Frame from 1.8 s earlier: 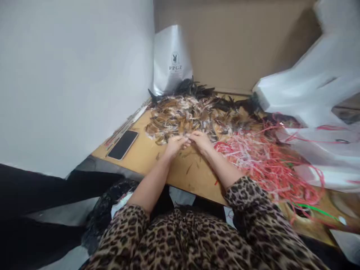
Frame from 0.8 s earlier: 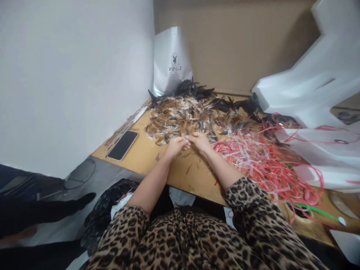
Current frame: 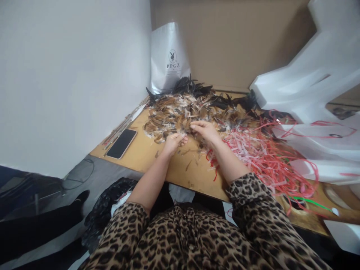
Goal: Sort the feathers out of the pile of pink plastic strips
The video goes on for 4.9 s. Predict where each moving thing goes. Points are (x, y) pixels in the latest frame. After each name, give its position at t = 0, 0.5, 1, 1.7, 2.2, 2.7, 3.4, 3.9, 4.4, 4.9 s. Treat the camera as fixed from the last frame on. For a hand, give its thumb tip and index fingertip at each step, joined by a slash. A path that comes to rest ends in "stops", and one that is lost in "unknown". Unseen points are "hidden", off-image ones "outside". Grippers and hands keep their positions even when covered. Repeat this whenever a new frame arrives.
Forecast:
small bunch of brown feathers: (184, 133) (184, 135) (185, 135) (187, 137) (189, 138) (189, 139) (190, 144) (193, 148) (196, 141) (188, 140)
left hand: (185, 135)/(186, 137) (185, 135)/(186, 136) (184, 135)/(186, 135) (185, 137)/(186, 136) (185, 138)/(187, 137) (189, 138)/(188, 142) (191, 143)/(189, 147) (198, 152)/(196, 155) (196, 144)/(195, 145) (188, 138)/(188, 139)
right hand: (191, 126)/(191, 125) (213, 147)/(211, 147) (212, 152)/(210, 154) (195, 136)/(197, 136) (194, 138)/(194, 137) (196, 139)/(194, 140) (196, 143)/(195, 144) (194, 145)/(194, 146) (196, 140)/(197, 141) (190, 142)/(190, 145)

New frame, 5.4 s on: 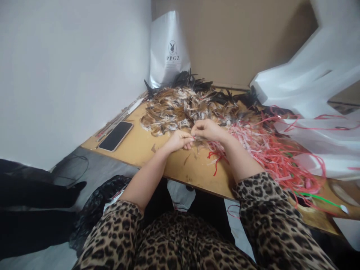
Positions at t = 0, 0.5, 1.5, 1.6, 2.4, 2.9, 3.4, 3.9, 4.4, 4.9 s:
small bunch of brown feathers: (192, 135) (187, 130) (185, 130) (186, 130) (190, 130) (190, 129) (192, 132) stops
left hand: (195, 140)/(193, 145) (188, 129)/(188, 131) (185, 131)/(186, 129) (185, 131)/(186, 129) (190, 134)/(191, 134) (190, 130)/(190, 132) (193, 134)/(193, 136) (191, 137)/(190, 135) stops
right hand: (193, 134)/(192, 135) (188, 128)/(188, 129) (186, 129)/(188, 131) (187, 130)/(189, 131) (190, 128)/(190, 129) (190, 129)/(190, 130) (192, 132)/(190, 134) (191, 134)/(192, 136) (192, 131)/(191, 130) (192, 135)/(190, 135)

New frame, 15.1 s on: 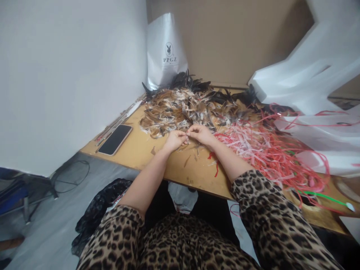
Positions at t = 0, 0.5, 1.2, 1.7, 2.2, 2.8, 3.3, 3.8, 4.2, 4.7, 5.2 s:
right hand: (187, 134)/(188, 134) (190, 136)/(190, 135) (191, 136)/(190, 138) (190, 137)/(189, 140) (191, 138)/(189, 138) (191, 138)/(189, 138) (194, 137)/(192, 137) (195, 134)/(193, 133) (195, 127)/(195, 127) (191, 129)/(189, 129) (193, 127)/(190, 125)

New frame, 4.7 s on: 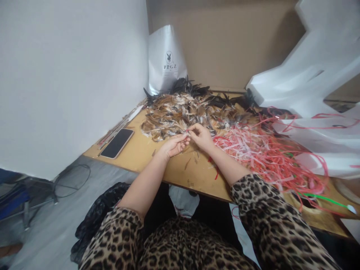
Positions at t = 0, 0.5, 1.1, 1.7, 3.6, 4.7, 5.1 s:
right hand: (190, 132)/(189, 132) (192, 130)/(190, 129) (189, 132)/(192, 134) (188, 132)/(190, 133) (229, 118)/(231, 117) (213, 118)/(227, 112) unknown

